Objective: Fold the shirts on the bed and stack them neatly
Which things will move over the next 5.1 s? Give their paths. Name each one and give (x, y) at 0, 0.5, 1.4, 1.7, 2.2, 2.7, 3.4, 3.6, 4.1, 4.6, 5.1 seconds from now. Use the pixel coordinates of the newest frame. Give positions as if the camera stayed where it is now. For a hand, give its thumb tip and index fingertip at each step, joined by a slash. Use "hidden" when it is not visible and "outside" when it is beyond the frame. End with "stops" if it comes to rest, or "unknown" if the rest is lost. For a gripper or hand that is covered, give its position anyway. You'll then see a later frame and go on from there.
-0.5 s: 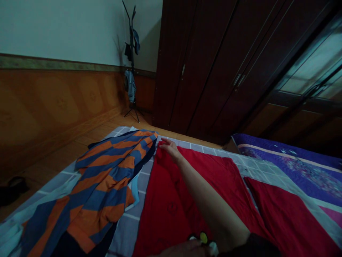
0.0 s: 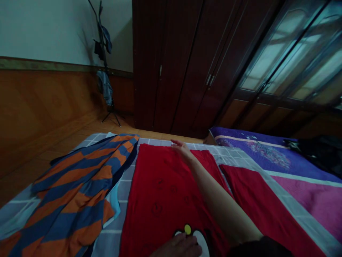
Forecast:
red T-shirt with cartoon eyes: (177, 200) (177, 200) (177, 200) (177, 200) (177, 200) (177, 200) (188, 230) (188, 224) (188, 208) (183, 183) (178, 179)
right hand: (171, 148)/(170, 143) (201, 152)/(201, 149) (231, 213)/(223, 193) outside/(249, 233) outside outside outside unknown

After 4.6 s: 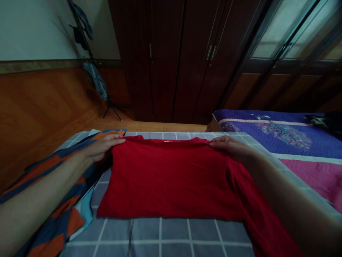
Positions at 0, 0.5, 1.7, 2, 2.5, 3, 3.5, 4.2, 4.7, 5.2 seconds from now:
red T-shirt with cartoon eyes: (171, 178) (169, 171) (168, 172) (169, 172) (168, 168) stops
left hand: (128, 142)/(128, 141) (135, 135)/(134, 137) (136, 140)/(134, 141) (136, 138)/(134, 140) (151, 156)/(153, 143) (146, 152)/(144, 141) (145, 152)/(145, 140) (121, 172)/(124, 166) (123, 181)/(127, 172) (178, 184)/(173, 165)
right hand: (208, 146)/(212, 150) (200, 140)/(201, 146) (203, 142)/(206, 144) (206, 139)/(205, 138) (179, 159)/(182, 145) (178, 158)/(184, 143) (180, 163)/(187, 150) (198, 165)/(201, 152) (186, 174)/(189, 159) (184, 177)/(185, 162)

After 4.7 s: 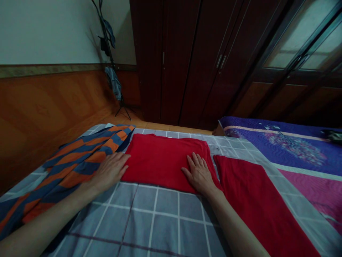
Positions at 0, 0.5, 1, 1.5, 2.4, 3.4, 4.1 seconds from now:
left hand: (129, 165)/(133, 159) (174, 175)/(172, 160) (158, 171)/(157, 158) (144, 155)/(143, 143) (149, 148)/(149, 138) (173, 190)/(171, 170) (183, 185)/(184, 172)
right hand: (182, 168)/(187, 156) (180, 171)/(183, 159) (175, 174)/(177, 160) (175, 174)/(179, 160) (178, 171)/(181, 158) (202, 159)/(206, 153) (193, 164)/(199, 155)

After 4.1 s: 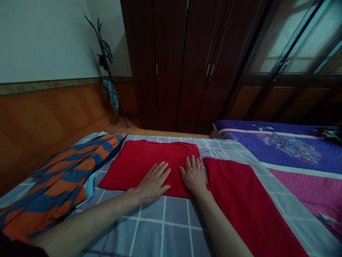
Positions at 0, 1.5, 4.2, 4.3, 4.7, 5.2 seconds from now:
red T-shirt with cartoon eyes: (157, 166) (157, 166) (149, 166) (148, 165) (125, 161) (125, 159)
left hand: (170, 187)/(172, 175) (145, 147)/(141, 140) (106, 151)/(114, 153) (105, 150)/(113, 152) (108, 151)/(115, 153) (112, 154)/(116, 153)
right hand: (182, 167)/(188, 157) (186, 167)/(192, 157) (190, 171)/(189, 170) (184, 166)/(185, 164) (134, 152)/(134, 150) (114, 173)/(114, 165)

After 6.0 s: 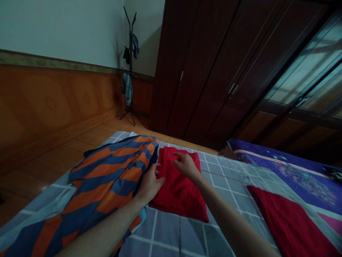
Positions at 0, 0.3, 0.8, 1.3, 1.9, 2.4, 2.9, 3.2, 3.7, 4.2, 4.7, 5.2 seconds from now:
left hand: (164, 177)/(162, 166) (164, 178)/(162, 166) (159, 180)/(160, 166) (170, 196)/(167, 175) (171, 196)/(166, 174) (170, 195)/(166, 175) (167, 190)/(166, 175) (167, 189)/(167, 175) (166, 187)/(166, 174) (168, 189)/(166, 174) (167, 193)/(166, 175) (170, 199)/(173, 181)
right hand: (175, 162)/(173, 155) (169, 152)/(172, 153) (165, 150)/(169, 144) (163, 160)/(168, 150) (189, 162)/(193, 154) (182, 191)/(182, 175) (186, 215)/(179, 205) (175, 209)/(174, 209) (174, 208)/(172, 205) (186, 207)/(182, 203) (207, 224)/(198, 209) (181, 222)/(185, 192)

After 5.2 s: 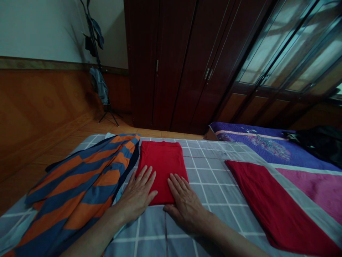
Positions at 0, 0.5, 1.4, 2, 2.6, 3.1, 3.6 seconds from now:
red T-shirt with cartoon eyes: (162, 170) (162, 170) (162, 170) (162, 170) (162, 172) (167, 179) (187, 195)
right hand: (167, 209)/(169, 181) (166, 182)/(170, 162) (152, 156)/(155, 145) (179, 147)/(181, 145) (183, 177)/(183, 176) (189, 183)/(189, 184) (217, 205)/(218, 207)

